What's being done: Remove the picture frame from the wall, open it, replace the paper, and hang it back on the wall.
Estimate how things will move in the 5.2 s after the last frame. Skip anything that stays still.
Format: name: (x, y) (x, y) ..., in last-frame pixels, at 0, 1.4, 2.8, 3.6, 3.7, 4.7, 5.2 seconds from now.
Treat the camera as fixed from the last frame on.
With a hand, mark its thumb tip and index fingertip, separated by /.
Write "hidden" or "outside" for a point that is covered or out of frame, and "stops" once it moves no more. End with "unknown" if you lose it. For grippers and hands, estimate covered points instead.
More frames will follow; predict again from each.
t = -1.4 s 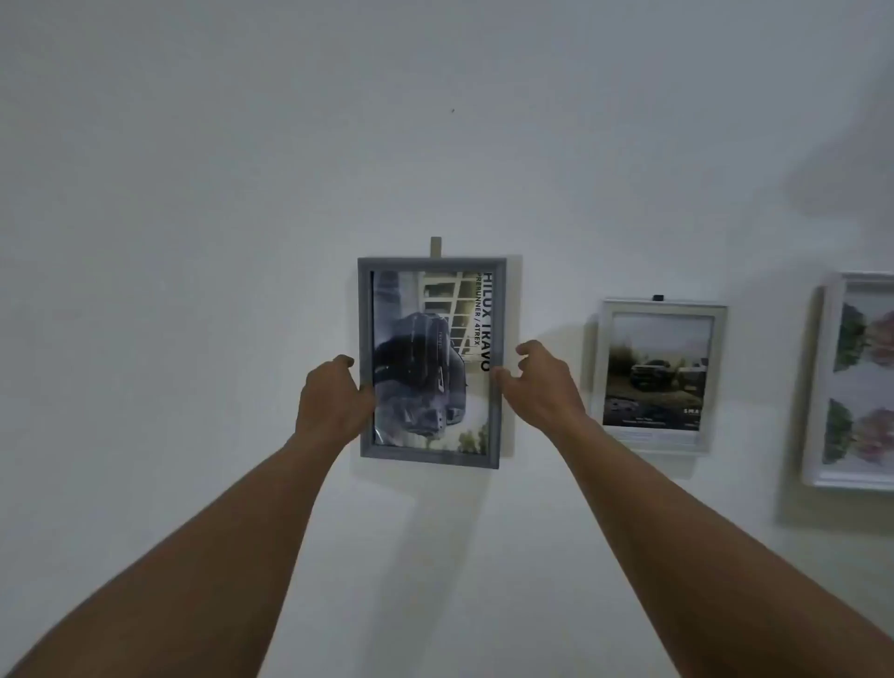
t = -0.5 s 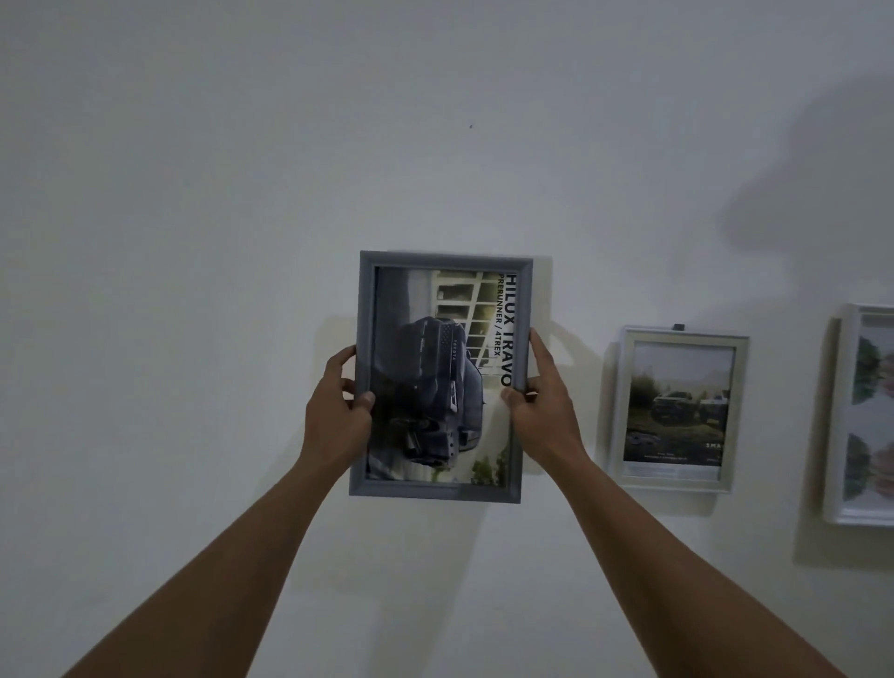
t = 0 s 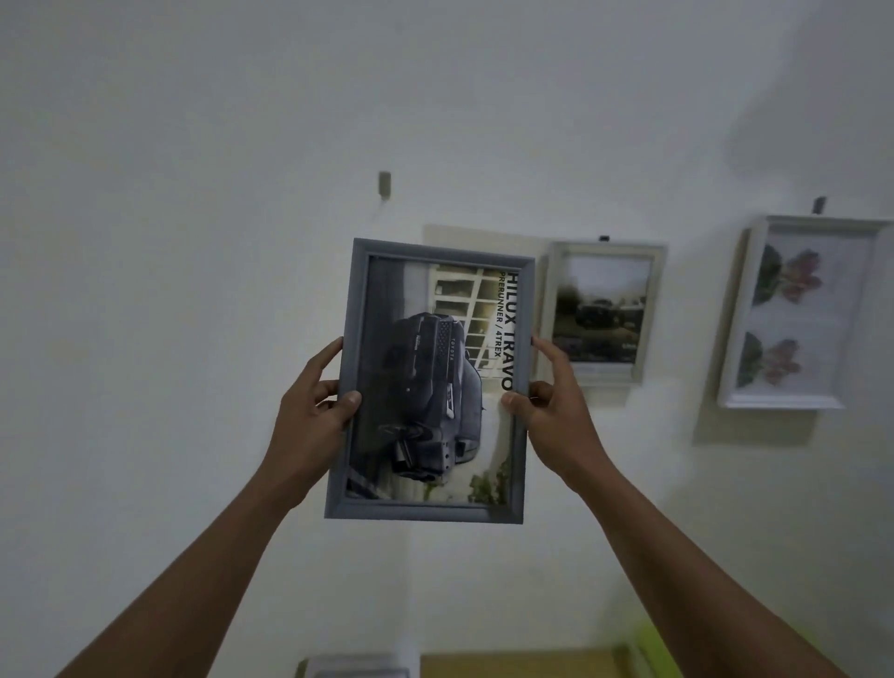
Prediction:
gray picture frame: (434, 380) outside outside outside outside outside outside
Hilux car poster: (434, 380) hidden outside outside stops
left hand: (357, 389)/(348, 335) outside outside outside outside outside outside
right hand: (508, 391)/(528, 338) outside outside outside outside outside outside

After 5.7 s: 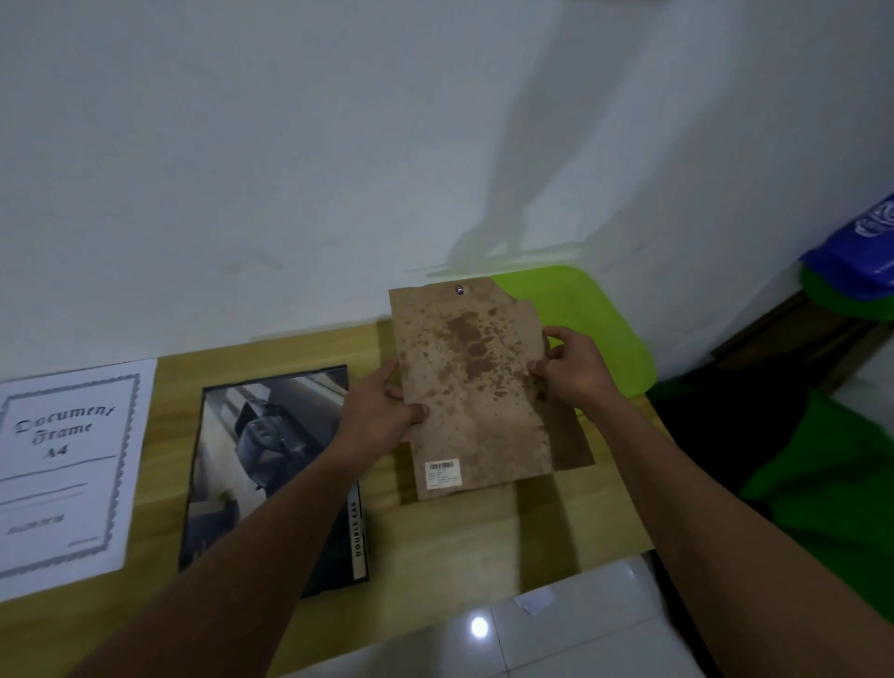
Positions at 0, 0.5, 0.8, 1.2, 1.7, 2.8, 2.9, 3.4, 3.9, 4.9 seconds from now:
stained brown backing board: (481, 386) (486, 380) (487, 377) (492, 365) stops
Hilux car poster: (275, 478) (275, 478) (275, 478) (275, 478) (275, 478) (271, 471) (275, 470) (263, 468) (267, 465) (268, 459)
left hand: (427, 407)/(408, 353) (455, 400)/(426, 349) (450, 396)/(430, 354) (304, 475)/(283, 442) (167, 553)/(187, 530) (198, 518)/(187, 479) (204, 521)/(189, 478) (198, 519)/(177, 474) (201, 517)/(179, 471) (207, 507)/(175, 465)
right hand: (530, 363)/(545, 330) (528, 374)/(536, 361) (529, 369)/(532, 352) (392, 397)/(396, 370) (317, 496)/(346, 460) (304, 482)/(347, 443) (306, 484)/(351, 445) (305, 467)/(318, 441) (297, 482)/(337, 447) (294, 478)/(323, 449)

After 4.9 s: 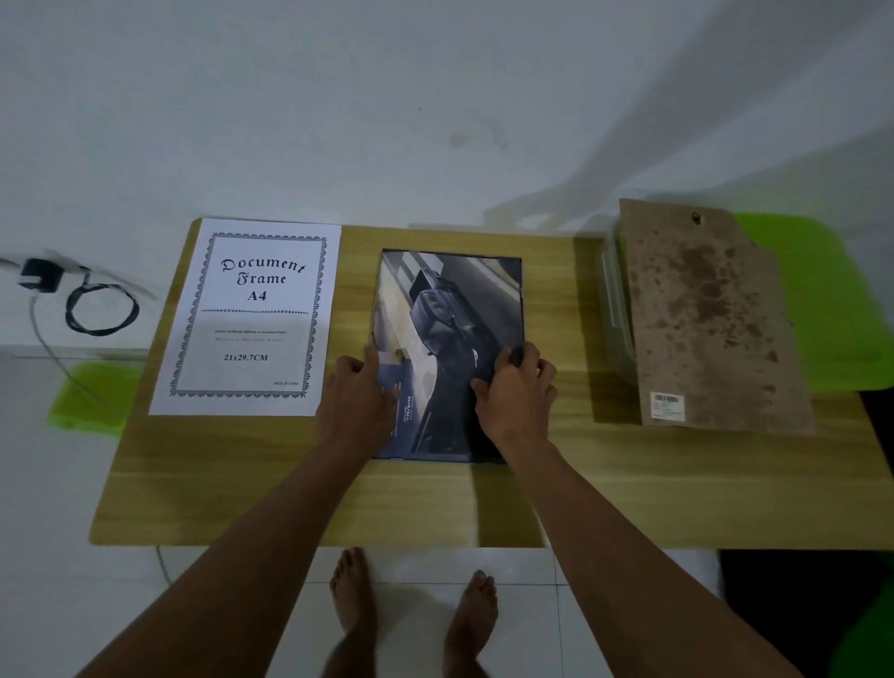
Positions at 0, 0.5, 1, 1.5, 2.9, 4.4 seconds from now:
Hilux car poster: (448, 354) (449, 356) (450, 348) (457, 341) (482, 500) (615, 492)
left hand: (394, 384)/(368, 337) (410, 391)/(367, 342) (403, 382)/(367, 341) (395, 342)/(376, 333) (416, 504)/(408, 424) (600, 514)/(581, 464)
right hand: (476, 379)/(502, 358) (496, 353)/(519, 325) (513, 340)/(516, 340) (534, 330)/(531, 317) (573, 511)/(583, 445) (673, 502)/(682, 461)

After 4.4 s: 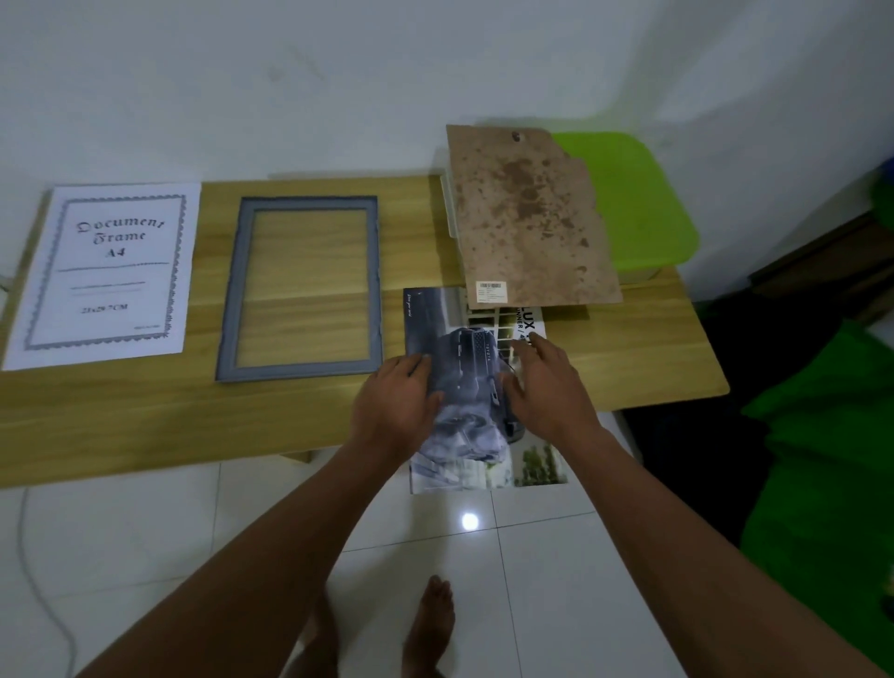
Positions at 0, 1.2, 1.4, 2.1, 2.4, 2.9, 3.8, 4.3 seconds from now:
white Document Frame A4 sheet: (109, 271) (116, 271) (116, 271) (92, 258) (27, 209) (121, 194) (312, 292) (309, 286)
left hand: (440, 389)/(425, 353) (72, 303)/(37, 287) (74, 300)/(35, 281) outside outside (14, 154)/(38, 149) (253, 266)/(228, 239) (276, 289)/(251, 244)
right hand: (505, 372)/(516, 340) (145, 274)/(188, 265) (141, 275)/(180, 261) (147, 246)/(144, 249) (64, 163)/(116, 157) (155, 120)/(144, 96) (362, 246)/(380, 226) (313, 272)/(346, 239)

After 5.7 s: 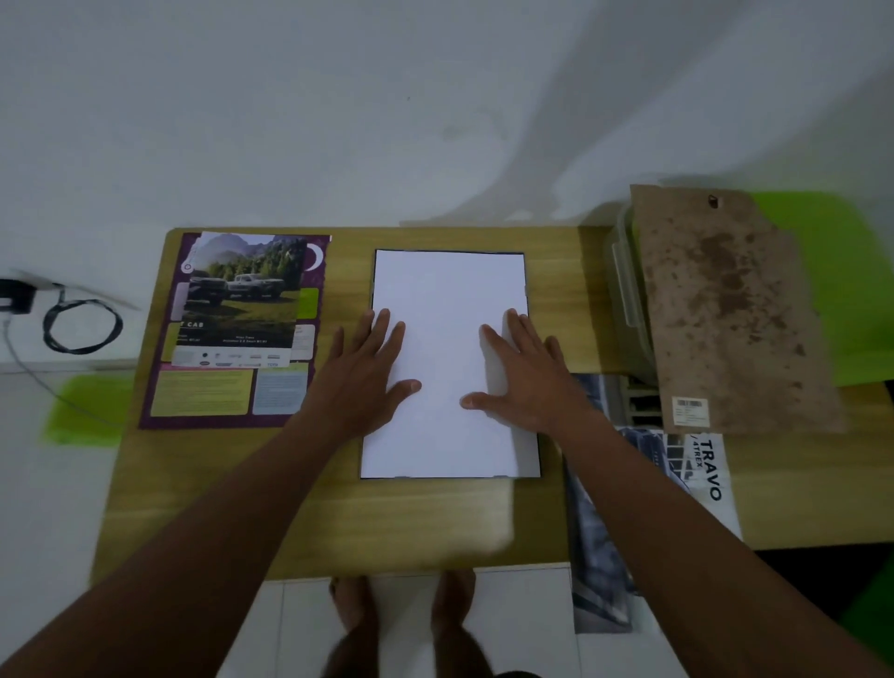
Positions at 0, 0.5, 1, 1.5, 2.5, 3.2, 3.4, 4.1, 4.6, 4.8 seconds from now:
stained brown backing board: (732, 309) (732, 309) (732, 309) (680, 310) (553, 322) (450, 345) (452, 353) (449, 354) (457, 360) (456, 362)
white Document Frame A4 sheet: (450, 362) (452, 360) (512, 266) stops
left hand: (417, 378)/(398, 318) (427, 386)/(402, 318) (489, 334)/(472, 294) (696, 313)/(663, 280) (502, 348)/(497, 285) (388, 385)/(376, 328) (389, 388)/(376, 336) (443, 430)/(400, 342) (454, 406)/(418, 313) (460, 404)/(419, 317)
right hand: (463, 394)/(490, 320) (466, 395)/(496, 318) (539, 344)/(555, 305) (805, 342)/(832, 327) (658, 378)/(687, 330) (501, 390)/(523, 352) (511, 402)/(524, 370) (501, 405)/(533, 351) (473, 403)/(498, 339) (471, 406)/(501, 332)

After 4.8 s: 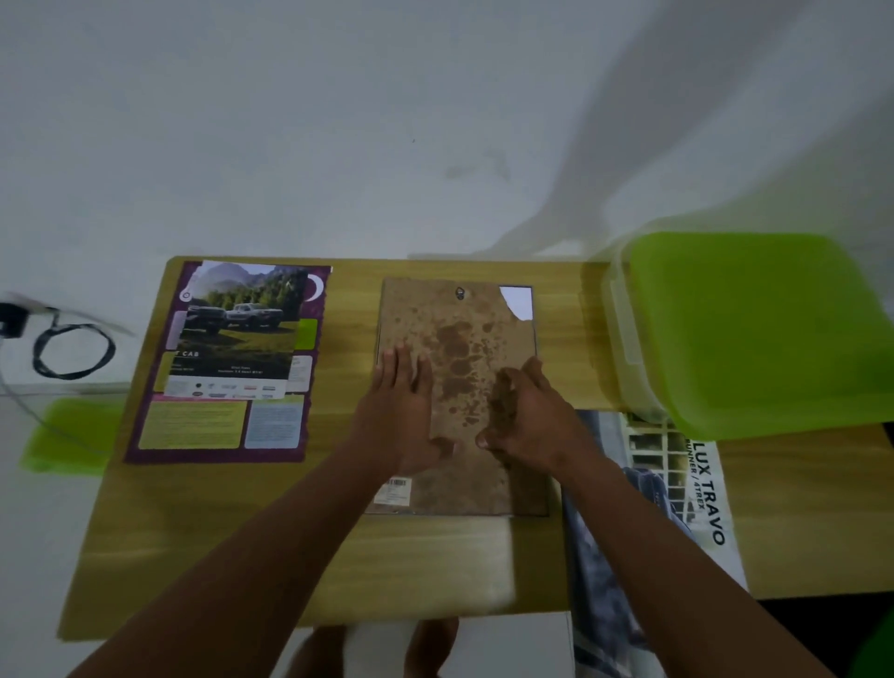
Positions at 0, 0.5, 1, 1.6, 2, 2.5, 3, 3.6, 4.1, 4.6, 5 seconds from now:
gray picture frame: (457, 394) (457, 394) (457, 394) (457, 394) (457, 394) (457, 394) (457, 394) (449, 390) (448, 321) (576, 293) (468, 297)
stained brown backing board: (455, 394) (454, 392) (449, 391) (450, 392) (452, 391) (448, 394) (445, 392) (451, 395) (455, 332) hidden hidden
white Document Frame A4 sheet: (518, 301) (518, 301) (518, 301) (518, 301) (518, 301) (518, 301) (518, 301) (507, 296) (534, 212) (501, 226) (465, 242)
left hand: (461, 440)/(420, 349) (456, 413)/(428, 308) (454, 398)/(421, 291) (452, 395)/(422, 292) (440, 403)/(414, 329) (416, 483)/(412, 369) (397, 472)/(405, 377) (419, 452)/(386, 385) (410, 406)/(348, 261) (511, 518)/(538, 401) (304, 294)/(254, 127)
right hand: (472, 442)/(503, 366) (476, 423)/(501, 357) (471, 377)/(498, 318) (462, 367)/(475, 295) (489, 407)/(508, 349) (447, 477)/(485, 366) (445, 475)/(479, 370) (467, 439)/(527, 372) (485, 339)/(504, 324) (568, 284)/(616, 213) (758, 205)/outside

